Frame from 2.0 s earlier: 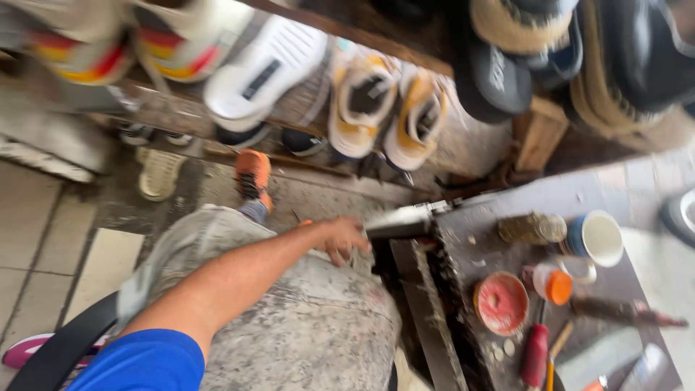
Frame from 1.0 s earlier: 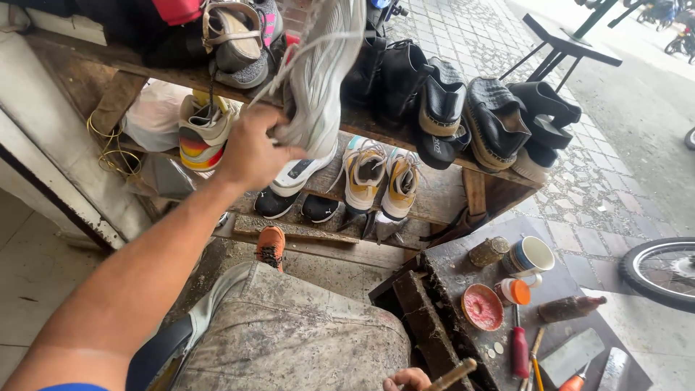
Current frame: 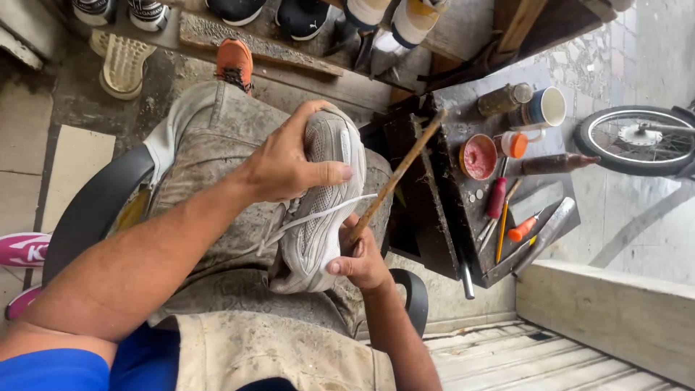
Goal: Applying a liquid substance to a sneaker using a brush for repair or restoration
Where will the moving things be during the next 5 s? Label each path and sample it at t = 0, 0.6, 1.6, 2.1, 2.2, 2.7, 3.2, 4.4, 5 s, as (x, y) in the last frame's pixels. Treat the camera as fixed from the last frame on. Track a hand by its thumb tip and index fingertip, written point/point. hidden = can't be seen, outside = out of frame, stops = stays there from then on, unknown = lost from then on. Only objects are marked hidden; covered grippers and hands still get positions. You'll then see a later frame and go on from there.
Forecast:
white and grey mesh sneaker: (320, 204) (313, 206) (328, 227) (322, 224) (322, 223) (324, 223) (330, 232) (337, 230) (328, 228)
long wooden brush with wide bristles: (397, 176) (462, 146) (556, 204) (575, 220) (577, 198) (582, 165) (537, 218) (501, 218) (567, 240)
left hand: (350, 174)/(335, 110) (346, 186)/(335, 135) (389, 192)/(368, 182) (380, 185)/(361, 177) (381, 183)/(363, 178) (384, 184)/(362, 177) (392, 193)/(373, 176) (394, 181)/(377, 177) (386, 202)/(361, 186)
right hand: (323, 268)/(323, 199) (367, 197)/(372, 176) (470, 198)/(448, 198) (491, 179)/(501, 175) (492, 168)/(500, 164) (504, 154)/(516, 154) (498, 192)/(477, 196) (410, 195)/(418, 198) (495, 252)/(512, 246)

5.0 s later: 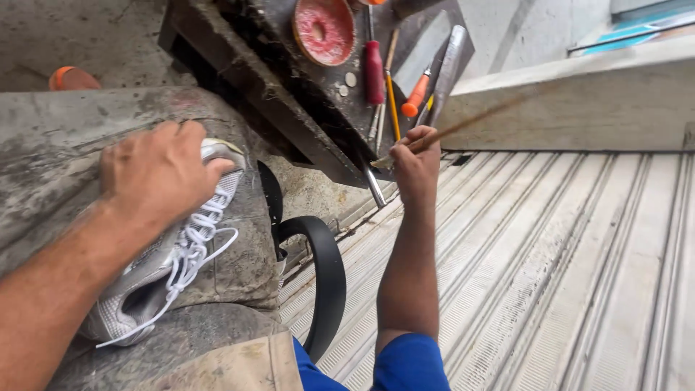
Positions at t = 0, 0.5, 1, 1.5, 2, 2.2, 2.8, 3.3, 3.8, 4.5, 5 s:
white and grey mesh sneaker: (168, 244) (169, 242) (170, 243) (164, 245) (172, 239) (169, 238) (158, 246) (153, 248) (175, 247) stops
long wooden brush with wide bristles: (465, 123) (425, 63) (395, 67) stops
shorter thin wooden brush: (383, 92) (383, 92) (383, 92) (383, 92) (384, 131) (385, 164) (438, 121) (391, 20) (396, 110) (311, 189) (301, 203)
left hand: (233, 163)/(186, 155) (232, 167)/(181, 156) (232, 168)/(184, 152) (231, 167)/(184, 150) (229, 164)/(191, 150) (233, 145)/(196, 144) (218, 155)/(195, 154) (207, 151)/(184, 147) (231, 161)/(202, 156) stops
right hand: (395, 151)/(411, 137) (407, 98)/(427, 83) (374, 116)/(380, 110) (381, 118)/(384, 128) (378, 167)/(377, 148) (392, 214)/(380, 190) (373, 103)/(376, 94) (340, 28)/(342, 21) (356, 88)/(349, 92) (252, 161)/(262, 165) (250, 166)/(258, 175)

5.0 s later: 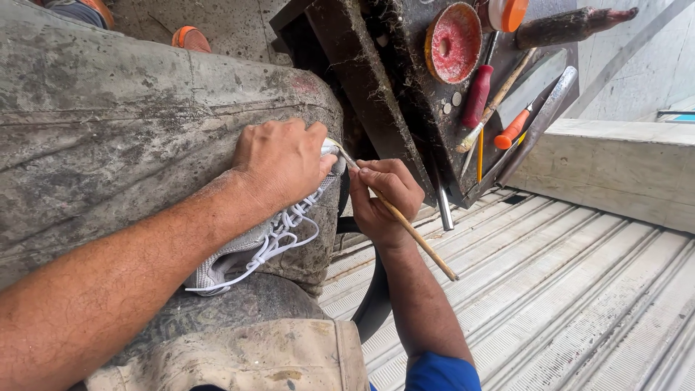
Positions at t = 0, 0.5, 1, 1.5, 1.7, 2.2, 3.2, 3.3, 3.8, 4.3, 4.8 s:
white and grey mesh sneaker: (266, 223) (264, 220) (263, 218) (264, 218) (256, 211) (257, 225) (260, 278) (241, 270) (223, 254) (239, 223) (233, 221)
shorter thin wooden brush: (399, 215) (400, 213) (407, 209) (411, 208) (420, 199) (441, 189) (431, 166) (415, 147) (378, 138) (495, 170) (540, 85)
left hand: (333, 153)/(310, 145) (334, 150)/(307, 142) (333, 152)/(307, 143) (335, 147)/(306, 140) (328, 139)/(300, 131) (340, 175)/(341, 151) (309, 208)/(310, 160) (296, 176)/(303, 134) (289, 220)/(291, 135) (286, 181)/(280, 107) (276, 150)/(273, 128)
right hand: (353, 166)/(358, 177) (351, 165)/(358, 175) (356, 163)/(364, 175) (359, 165)/(365, 175) (364, 165)/(370, 174) (404, 180)/(391, 186) (364, 199)/(336, 229) (350, 185)/(324, 204) (325, 166)/(307, 190) (455, 143)/(403, 147) (485, 68)/(491, 62)

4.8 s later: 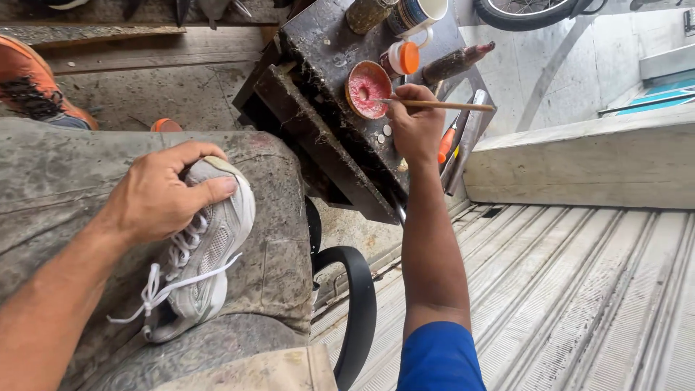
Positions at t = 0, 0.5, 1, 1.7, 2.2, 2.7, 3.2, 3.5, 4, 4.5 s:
white and grey mesh sneaker: (202, 250) (207, 243) (221, 236) (224, 241) (224, 241) (223, 242) (223, 241) (224, 243) (222, 245) (204, 233)
shorter thin wooden brush: (437, 104) (425, 86) (375, 197) (362, 205) (352, 216) (356, 216) (364, 196) (361, 202) (358, 213) (366, 215)
left hand: (230, 186)/(226, 171) (236, 185)/(228, 162) (261, 177)/(254, 162) (271, 185)/(262, 165) (270, 187)/(264, 163) (271, 186)/(263, 164) (271, 185)/(264, 165) (271, 186)/(262, 164) (270, 187)/(261, 169) (233, 178)/(216, 147)
right hand: (392, 100)/(394, 95) (387, 82)/(391, 85) (321, 185)/(335, 184) (299, 187)/(311, 192) (295, 192)/(303, 199) (298, 189)/(304, 201) (302, 184)/(310, 190) (298, 189)/(304, 196) (296, 194)/(302, 202) (311, 217)/(323, 223)

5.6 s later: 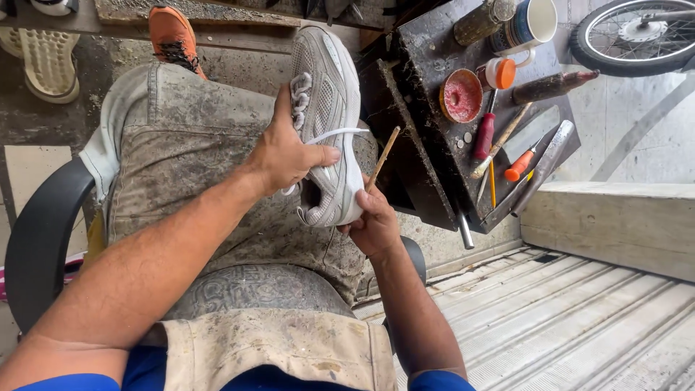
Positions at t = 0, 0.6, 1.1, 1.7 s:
white and grey mesh sneaker: (328, 128) (334, 130) (358, 128) (349, 122)
shorter thin wooden brush: (379, 165) (403, 168) (403, 167) (526, 157)
left hand: (341, 153)/(297, 80) (258, 95)/(262, 84) (360, 162)/(387, 132) (356, 160)/(363, 157)
right hand: (359, 193)/(343, 172) (373, 180)/(375, 165) (393, 167)/(384, 183) (509, 139)/(474, 145)

